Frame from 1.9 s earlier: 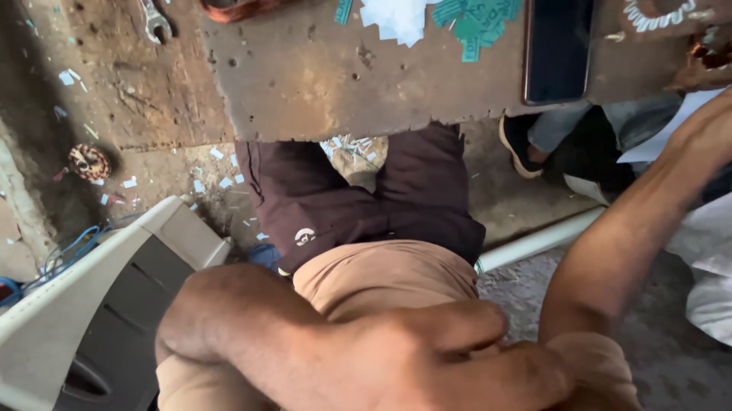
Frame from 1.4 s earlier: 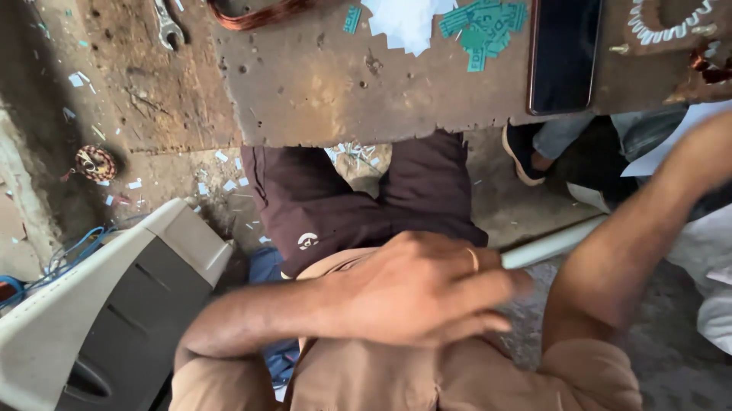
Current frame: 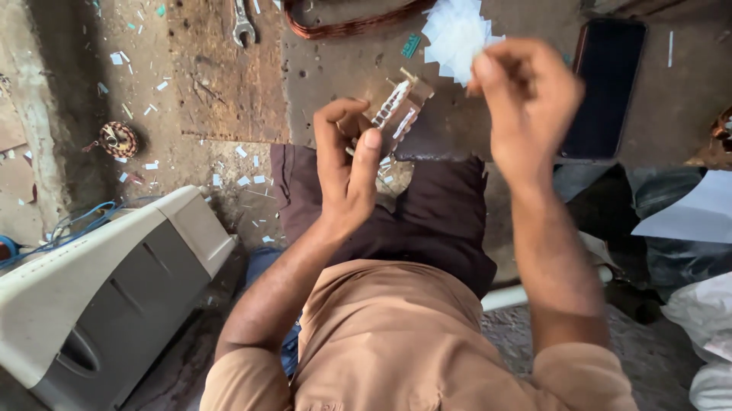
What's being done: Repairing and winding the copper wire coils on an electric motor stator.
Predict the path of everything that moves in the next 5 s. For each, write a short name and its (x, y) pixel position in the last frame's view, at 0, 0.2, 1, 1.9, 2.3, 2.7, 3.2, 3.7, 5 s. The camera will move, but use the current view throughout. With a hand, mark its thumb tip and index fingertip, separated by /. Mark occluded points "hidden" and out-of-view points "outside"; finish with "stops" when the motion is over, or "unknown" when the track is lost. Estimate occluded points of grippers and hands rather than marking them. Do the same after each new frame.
copper wire coil: hidden hidden hidden (438, 222) (423, 229) (426, 238) (427, 192) (423, 182) (457, 163)
left hand: (373, 129)/(360, 103) (373, 129)/(358, 98) (289, 166)/(306, 116) (419, 229)/(416, 235) (358, 225)/(364, 229) (342, 235)/(344, 242) (346, 171)/(351, 201) (381, 149)/(382, 187) (341, 106)/(341, 102)
right hand: (490, 55)/(492, 52) outside outside (466, 227)/(460, 207) (468, 254)/(465, 235) (539, 276)/(516, 257) (540, 195)/(516, 213) (406, 224)/(418, 192) (428, 186)/(440, 179)

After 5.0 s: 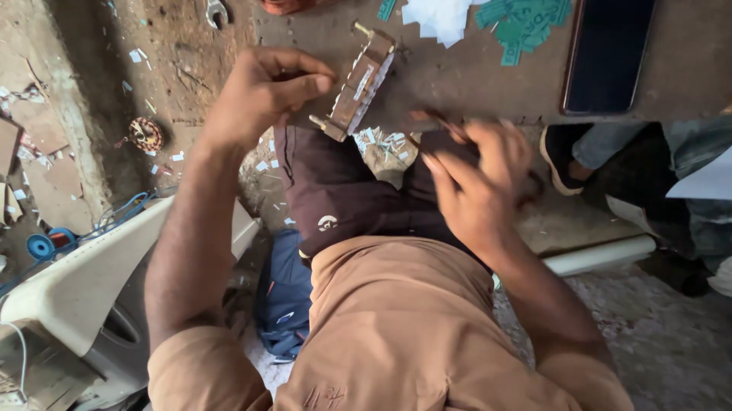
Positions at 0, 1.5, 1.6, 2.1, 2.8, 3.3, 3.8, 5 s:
copper wire coil: (457, 135) (377, 97) (376, 102) (381, 113) (383, 120) (393, 109) (393, 109) (386, 113)
green insulation paper piece: hidden hidden hidden hidden hidden (480, 111) (408, 190) (392, 94)
left hand: (327, 85)/(329, 80) (332, 94)/(328, 79) (336, 91)/(327, 54) (341, 81)/(345, 68) (342, 75)/(342, 59) (275, 49)/(265, 29) (398, 199)/(402, 177) (354, 72)/(351, 58)
right hand: (427, 162)/(439, 154) (390, 101)/(393, 83) (390, 108)/(386, 95) (393, 105)/(394, 93) (399, 109)/(398, 101) (476, 129)/(485, 108) (416, 193)/(421, 181) (393, 100)/(398, 88)

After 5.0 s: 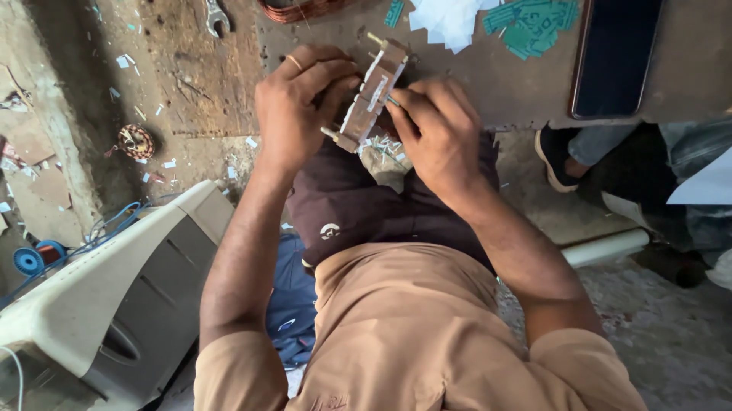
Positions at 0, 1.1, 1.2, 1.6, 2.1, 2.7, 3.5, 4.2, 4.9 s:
stator core with white slot liners: (372, 96) (363, 98) (363, 98) (366, 96) (366, 96) (370, 101) (365, 100) (362, 99) (357, 100)
copper wire coil: (387, 120) (412, 120) (410, 120) (396, 114) (396, 114) (398, 111) (403, 107) (408, 120) (410, 134)
green insulation paper piece: hidden (501, 16) (496, 15) (478, 103) (424, 177) (383, 127) (372, 122) hidden hidden
left hand: (353, 80)/(350, 66) (340, 75)/(342, 66) (338, 73)/(339, 67) (319, 131)/(306, 124) (412, 189)/(412, 168) (332, 110)/(341, 95) (335, 118)/(338, 103) (326, 80)/(325, 55) (327, 89)/(336, 78)
right hand: (393, 107)/(398, 94) (505, 27)/outside (503, 17)/outside (488, 108)/(495, 92) (429, 182)/(440, 159) (385, 134)/(393, 122) (382, 145)/(378, 122) (468, 149)/(467, 151) (496, 175)/(500, 162)

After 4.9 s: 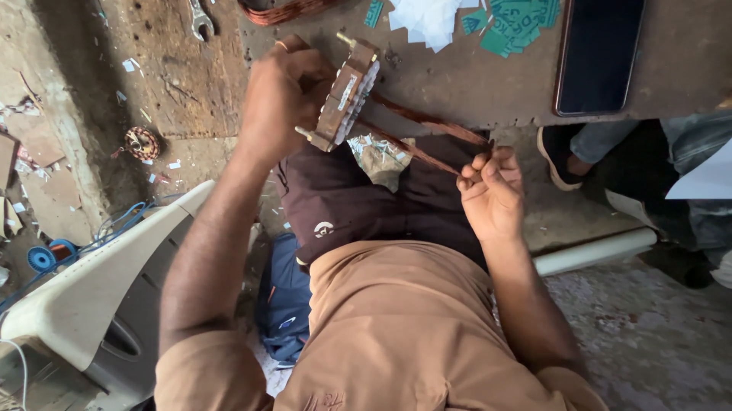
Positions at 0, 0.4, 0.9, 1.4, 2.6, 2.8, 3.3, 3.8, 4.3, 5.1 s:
stator core with white slot liners: (347, 96) (356, 68) (356, 68) (356, 68) (356, 68) (356, 68) (355, 107) (357, 102) stops
copper wire coil: (403, 130) (483, 178) (495, 135) (415, 138) (417, 109) (411, 109) (398, 97) (396, 98) (396, 94) (391, 92)
left hand: (318, 86)/(326, 75) (524, 151)/(510, 137) (544, 108)/(534, 104) (529, 104)/(521, 92) unknown
right hand: (492, 171)/(496, 157) (503, 183)/(505, 172) (419, 156)/(397, 133) (455, 165)/(445, 157) (387, 136)/(388, 127) (380, 139)/(383, 127) (370, 136)/(366, 123) (369, 137)/(370, 127) stops

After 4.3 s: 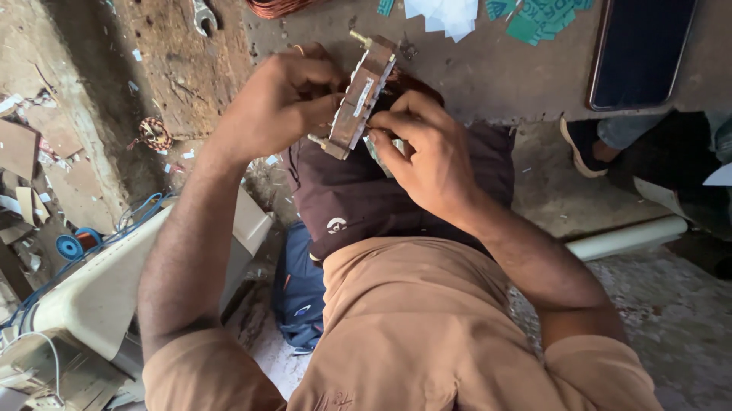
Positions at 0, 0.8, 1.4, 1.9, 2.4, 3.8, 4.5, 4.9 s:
copper wire coil: (403, 87) (398, 84) (389, 84) (385, 86) (380, 87) (394, 109) (384, 115) (384, 120)
left hand: (338, 105)/(338, 101) (340, 109)/(336, 100) (337, 90)/(321, 85) (337, 93)/(343, 71) (336, 90)/(340, 76) (326, 94)/(334, 82) (338, 92)/(350, 78) (336, 89)/(348, 78)
right hand: (373, 136)/(374, 125) (373, 135)/(374, 125) (385, 133)/(377, 127) (385, 129)/(377, 126) (383, 147)/(367, 126) (438, 141)/(454, 128) (404, 108)/(403, 96) (406, 111)/(404, 91)

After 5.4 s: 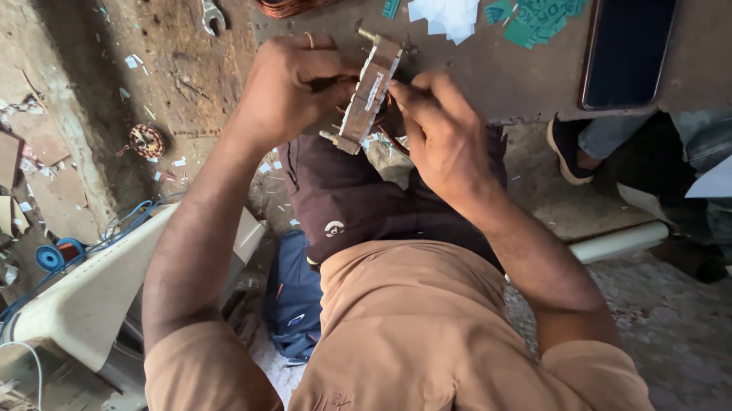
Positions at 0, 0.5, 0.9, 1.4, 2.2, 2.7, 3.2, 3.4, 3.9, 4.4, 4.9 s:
stator core with white slot liners: (368, 95) (363, 101) (364, 99) (355, 97) (355, 95) (350, 96) (340, 95) (325, 102) (325, 116) (353, 111) (352, 102)
copper wire coil: (388, 114) (385, 115) (386, 114) (400, 118) (380, 102) (398, 124) (401, 115) (398, 108) (383, 69) (371, 130) (370, 113)
left hand: (351, 92)/(357, 71) (346, 84)/(342, 76) (343, 75)/(352, 64) (350, 67)/(372, 42) (335, 88)/(342, 76) (344, 75)/(373, 41) (379, 93)/(371, 58) (370, 86)/(361, 42) (350, 84)/(326, 37) (371, 101)/(388, 69) (367, 90)/(371, 23)
right hand: (404, 103)/(394, 84) (400, 97)/(397, 85) (402, 101)/(395, 85) (427, 112)/(426, 103) (379, 144)/(368, 130) (427, 162)/(419, 149) (444, 144)/(431, 136) (458, 146)/(436, 132) (431, 108)/(409, 58) (381, 169)/(373, 158) (368, 138)/(368, 128)

